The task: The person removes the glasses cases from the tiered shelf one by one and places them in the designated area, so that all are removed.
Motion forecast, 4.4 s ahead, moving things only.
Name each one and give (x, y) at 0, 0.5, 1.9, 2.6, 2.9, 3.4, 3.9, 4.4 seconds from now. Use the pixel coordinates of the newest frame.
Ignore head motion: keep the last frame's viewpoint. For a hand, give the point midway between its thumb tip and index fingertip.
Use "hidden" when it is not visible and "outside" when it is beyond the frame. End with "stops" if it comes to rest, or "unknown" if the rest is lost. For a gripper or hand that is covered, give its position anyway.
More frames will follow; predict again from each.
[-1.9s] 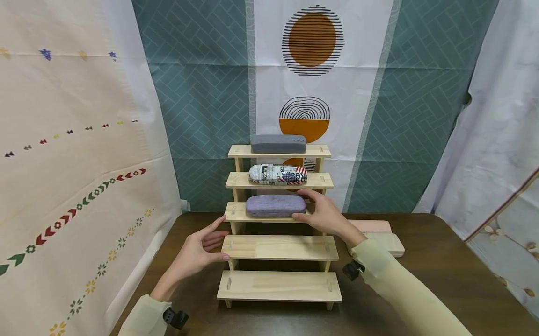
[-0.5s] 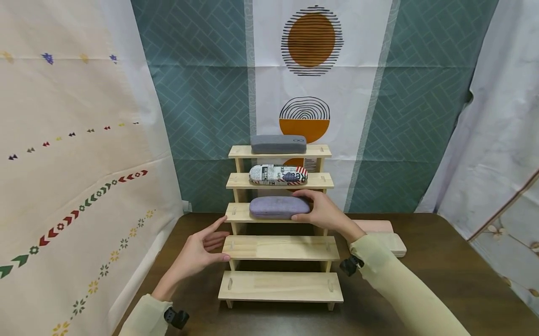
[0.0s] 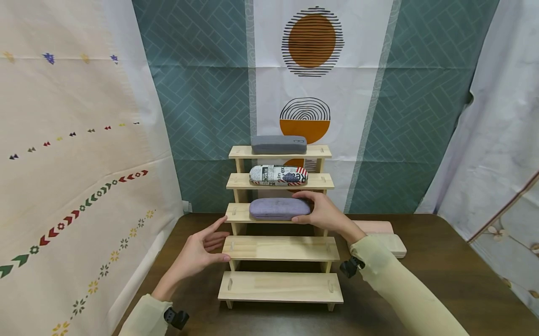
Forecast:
purple glasses case: (280, 208) (280, 209) (284, 211) (296, 215) (303, 218) (321, 226) (348, 234) (379, 241)
right hand: (289, 208) (289, 208) (294, 208) (307, 212) (315, 216) (333, 224) (361, 232) (395, 242)

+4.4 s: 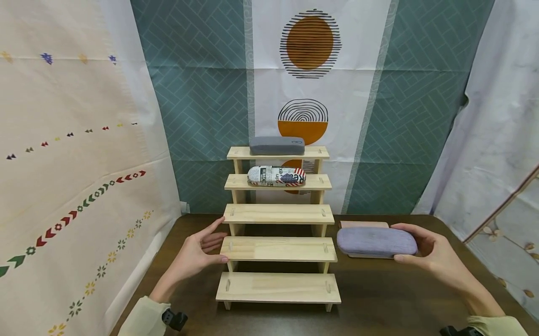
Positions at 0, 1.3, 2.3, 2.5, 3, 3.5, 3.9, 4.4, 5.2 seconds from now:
purple glasses case: (376, 242) (391, 265) (384, 267) stops
right hand: (391, 242) (404, 263) (395, 262) (394, 262) (395, 265) stops

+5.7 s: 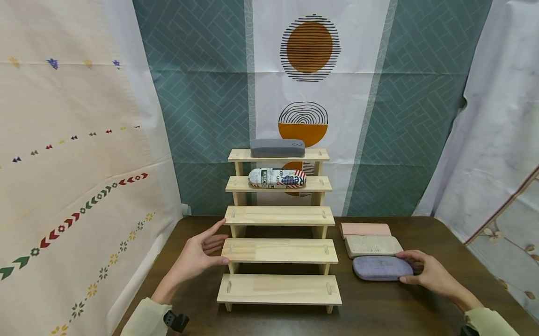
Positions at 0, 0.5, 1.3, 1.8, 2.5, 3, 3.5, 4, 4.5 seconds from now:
purple glasses case: (383, 268) (383, 269) (369, 269) stops
right hand: (395, 269) (396, 268) (368, 244) (338, 212) (305, 183) (293, 178) stops

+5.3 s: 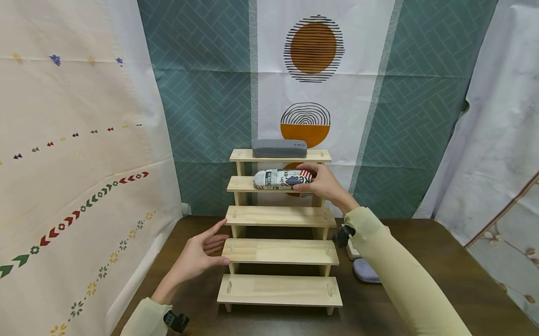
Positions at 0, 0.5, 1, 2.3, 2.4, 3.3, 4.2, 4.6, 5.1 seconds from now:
newspaper and flag print glasses case: (283, 180) (284, 179) (287, 183) (309, 204) (312, 207) (338, 234) (382, 263) (397, 280) (403, 292)
right hand: (292, 178) (294, 176) (298, 179) (323, 203) (325, 206) (353, 233) (398, 263) (415, 278) (418, 290)

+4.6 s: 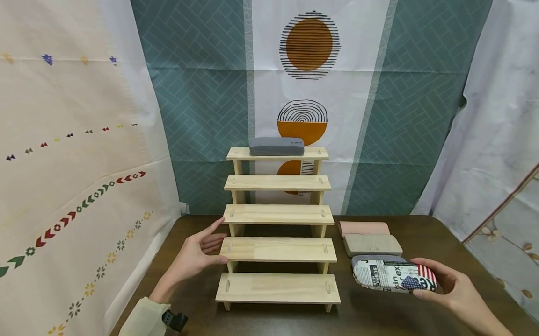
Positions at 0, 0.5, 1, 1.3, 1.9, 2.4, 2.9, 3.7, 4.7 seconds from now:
newspaper and flag print glasses case: (394, 276) (400, 289) (398, 290) stops
right hand: (412, 275) (415, 286) (412, 288) (410, 289) (409, 292) (408, 294) (408, 295) (409, 295) (413, 293)

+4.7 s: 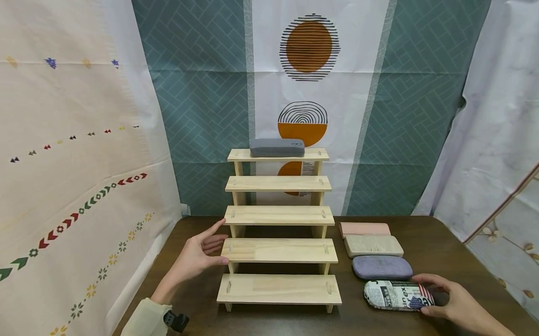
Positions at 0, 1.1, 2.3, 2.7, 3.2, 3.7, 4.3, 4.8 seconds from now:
right hand: (414, 293) (350, 235) (308, 171) (306, 160) (298, 150) (292, 145) stops

